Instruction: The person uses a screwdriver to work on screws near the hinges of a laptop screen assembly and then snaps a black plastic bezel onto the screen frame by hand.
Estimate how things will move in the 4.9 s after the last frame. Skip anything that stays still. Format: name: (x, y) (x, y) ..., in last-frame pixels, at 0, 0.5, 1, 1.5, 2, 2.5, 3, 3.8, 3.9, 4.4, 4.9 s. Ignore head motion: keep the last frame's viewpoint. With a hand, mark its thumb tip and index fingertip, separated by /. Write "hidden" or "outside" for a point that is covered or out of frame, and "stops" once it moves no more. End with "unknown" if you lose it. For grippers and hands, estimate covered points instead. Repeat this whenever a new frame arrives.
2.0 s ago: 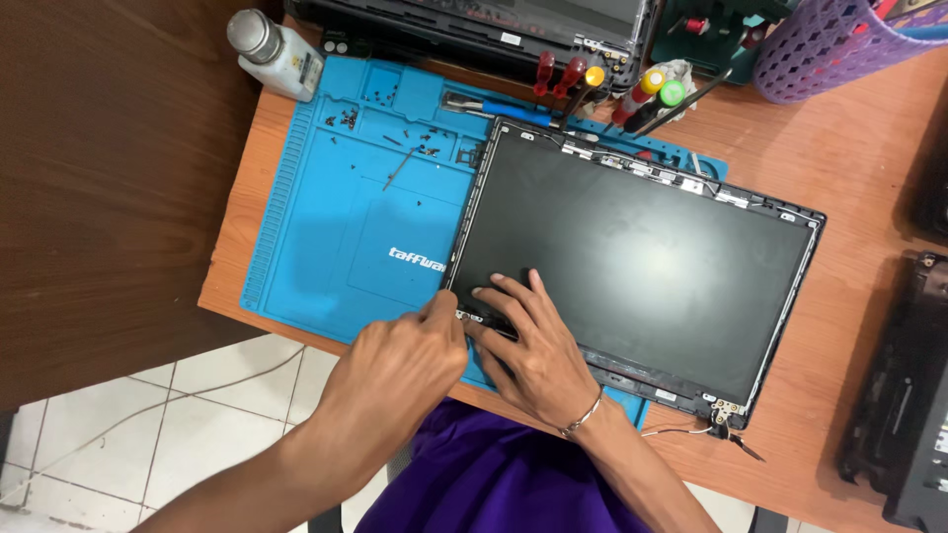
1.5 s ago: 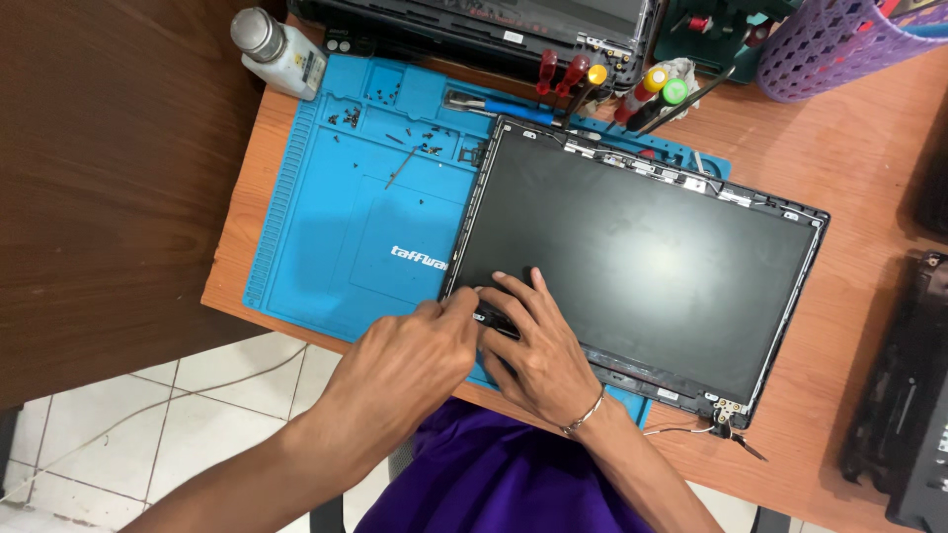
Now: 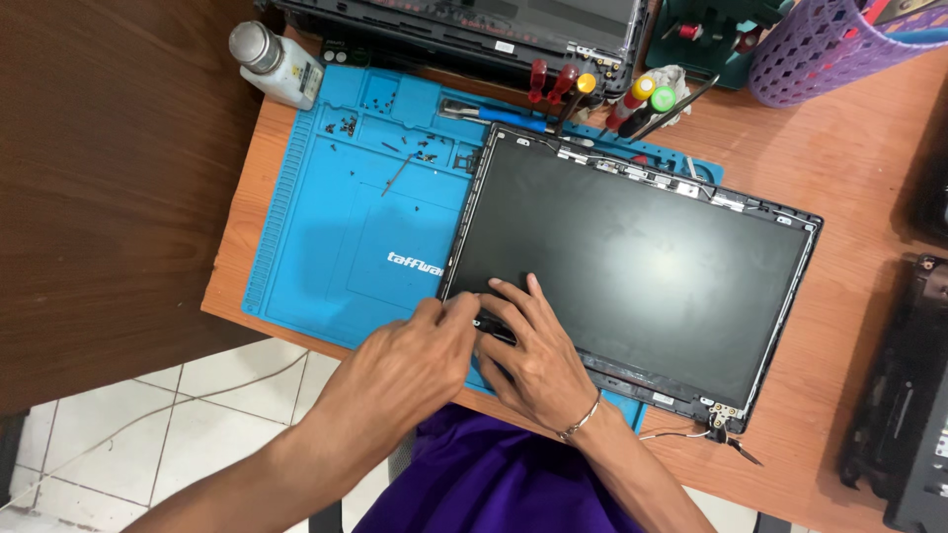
lime green screwdriver: hidden hidden hidden hidden hidden hidden hidden (359, 314) (357, 316) (370, 312) (350, 252)
left hand: (408, 348)/(421, 338) (429, 345)/(434, 327) (415, 346)/(425, 328) (425, 350)/(426, 338) (419, 353)/(425, 341) (415, 360)/(424, 348) (425, 355)/(418, 348) (347, 329)/(342, 321) (346, 331)/(342, 324) (361, 322)/(354, 317) (339, 267)/(340, 258)
right hand: (483, 357)/(481, 345) (484, 358)/(474, 337) (483, 357)/(478, 342) (483, 358)/(476, 341) (484, 357)/(473, 338) (482, 358)/(472, 334) (483, 359)/(475, 343) (485, 357)/(462, 336) (482, 354)/(466, 338) (485, 355)/(470, 334) (458, 283)/(453, 260)

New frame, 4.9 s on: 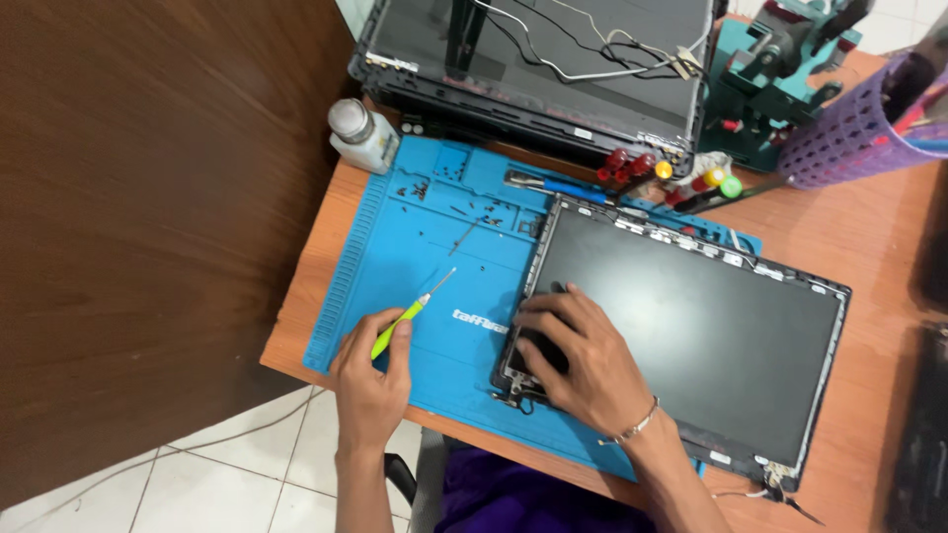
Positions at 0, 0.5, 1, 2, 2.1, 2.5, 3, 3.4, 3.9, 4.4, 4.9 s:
lime green screwdriver: (413, 309) (362, 247) (360, 254) (370, 247) (373, 252) (395, 272) (477, 319) (584, 358) (680, 385) (726, 400) (802, 433)
tiny screw: hidden hidden hidden hidden (424, 211) (447, 237) (540, 292) (643, 346) (737, 381) (798, 406) (812, 438)
left hand: (404, 324)/(401, 314) (359, 258)/(355, 251) (359, 263)/(357, 255) (363, 255)/(363, 247) (364, 262)/(366, 255) (386, 281)/(384, 274) (465, 320)/(464, 315) (572, 358)/(569, 347) (668, 382)/(659, 374) (716, 397)/(710, 385) (797, 429)/(790, 416)
right hand: (523, 347)/(520, 325) (439, 225)/(425, 194) (425, 208)/(414, 191) (427, 222)/(421, 195) (425, 227)/(419, 204) (447, 245)/(446, 237) (554, 302)/(547, 290) (652, 355)/(648, 343) (745, 394)/(753, 379) (812, 422)/(815, 408) (829, 449)/(826, 435)

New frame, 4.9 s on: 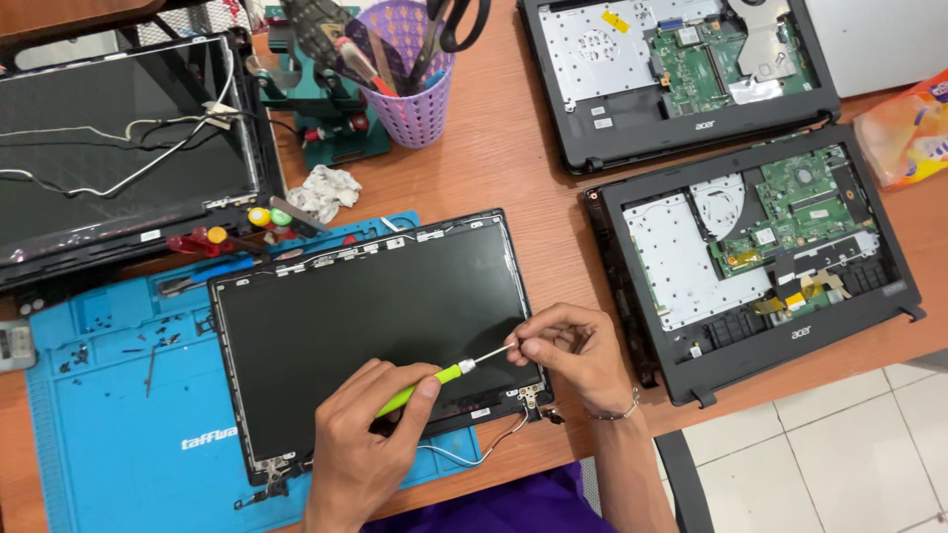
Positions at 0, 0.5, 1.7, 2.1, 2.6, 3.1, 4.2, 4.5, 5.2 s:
lime green screwdriver: (443, 378) (458, 366) (454, 363) (452, 361) (435, 366) (435, 368) (439, 361) (440, 362) (323, 377)
tiny screw: (514, 345) (517, 346) (518, 337) (516, 335) (510, 343) (512, 348) (515, 336) (517, 337) (385, 342)
left hand: (434, 379)/(429, 369) (447, 375)/(440, 358) (443, 367)/(442, 355) (443, 366)/(440, 354) (420, 369)/(423, 357) (429, 372)/(427, 357) (433, 364)/(432, 351) (434, 364)/(434, 353) (306, 381)/(308, 373)
right hand: (528, 346)/(524, 334) (526, 348)/(520, 336) (520, 343)/(507, 326) (518, 339)/(503, 331) (521, 354)/(517, 342) (520, 352)/(514, 343) (519, 342)/(508, 328) (519, 341)/(511, 329) (532, 304)/(539, 262)

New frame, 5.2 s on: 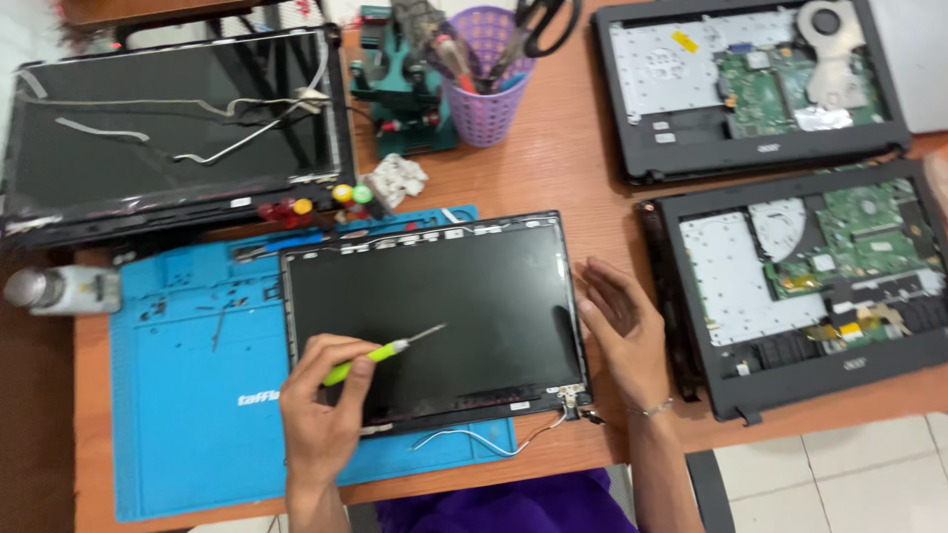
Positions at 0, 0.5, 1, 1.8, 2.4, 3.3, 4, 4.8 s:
lime green screwdriver: (384, 352) (302, 354) (292, 351) (442, 376) (557, 401) hidden hidden hidden
tiny screw: (443, 326) (347, 323) (329, 321) (507, 371) hidden hidden hidden hidden
left hand: (368, 354)/(370, 347) (289, 357)/(301, 351) (283, 356)/(298, 347) (428, 376)/(428, 368) (551, 406)/(539, 401) (588, 435)/(592, 415) (584, 419)/(579, 411) (583, 421)/(579, 408)
right hand: (583, 305)/(593, 265) (583, 306)/(589, 263) (583, 305)/(598, 269) (602, 364)/(602, 332) (598, 396)/(593, 376) (605, 398)/(599, 378) (611, 391)/(606, 348) (613, 398)/(609, 351)

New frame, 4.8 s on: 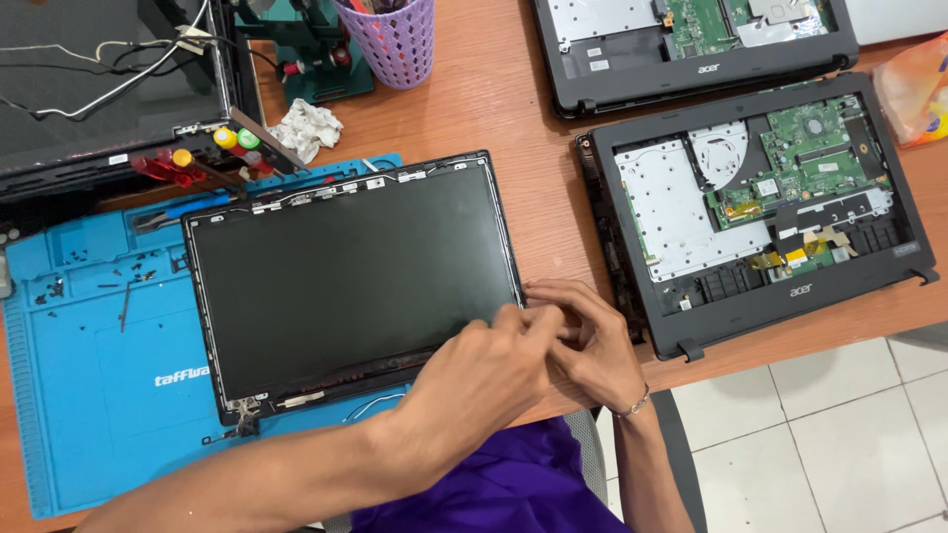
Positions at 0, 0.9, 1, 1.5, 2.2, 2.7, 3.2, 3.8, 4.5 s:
lime green screwdriver: hidden hidden hidden hidden (117, 275) (165, 225) (169, 206) (177, 196) (168, 226)
left hand: (496, 360)/(492, 347) (508, 350)/(501, 333) (511, 362)/(509, 346) (467, 355)/(465, 339) (152, 275)/(140, 284) (172, 233)/(163, 217) (172, 219)/(167, 207) (178, 214)/(172, 199) (170, 233)/(159, 222)
right hand: (539, 339)/(533, 291) (544, 334)/(534, 292) (546, 339)/(536, 292) (534, 324)/(529, 289) (310, 274)/(301, 234) (265, 235)/(258, 190) (268, 231)/(269, 191) (266, 225)/(273, 185) (255, 241)/(263, 194)

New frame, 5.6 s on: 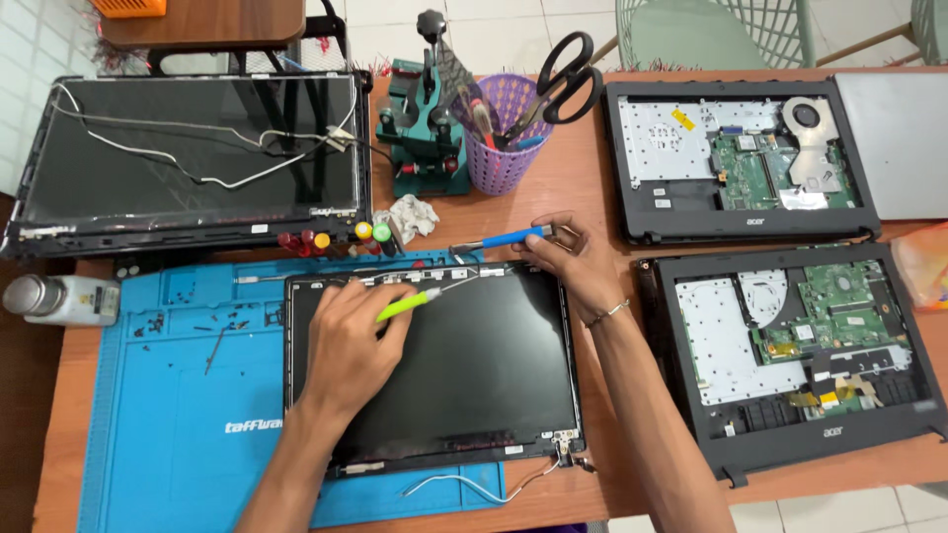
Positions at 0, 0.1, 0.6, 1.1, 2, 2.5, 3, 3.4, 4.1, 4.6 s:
lime green screwdriver: (418, 299) (408, 297) (392, 289) (393, 287) (285, 341) (265, 332) (263, 328) (363, 372) (543, 434) hidden
laptop screen assembly with hinges: (431, 367) (431, 367) (431, 367) (431, 367) (439, 359) (436, 348) (436, 343) (431, 350) stops
blue-handled metal pry tool: (507, 238) (513, 229) (559, 117) hidden hidden hidden hidden hidden hidden hidden
left hand: (409, 305)/(410, 292) (400, 304)/(399, 294) (392, 293)/(397, 298) (398, 292)/(401, 298) (281, 351)/(290, 338) (262, 346)/(280, 371) (261, 341)/(281, 366) (355, 383)/(354, 371) (535, 441)/(521, 439) (547, 459)/(557, 446)
right hand: (533, 240)/(534, 224) (539, 228)/(541, 214) (580, 116)/(587, 95) (525, 159)/(518, 139) (563, 319)/(574, 275) (567, 325)/(579, 284) (568, 324)/(576, 285) (577, 356)/(578, 321) (585, 464)/(576, 419) (589, 456)/(582, 421)

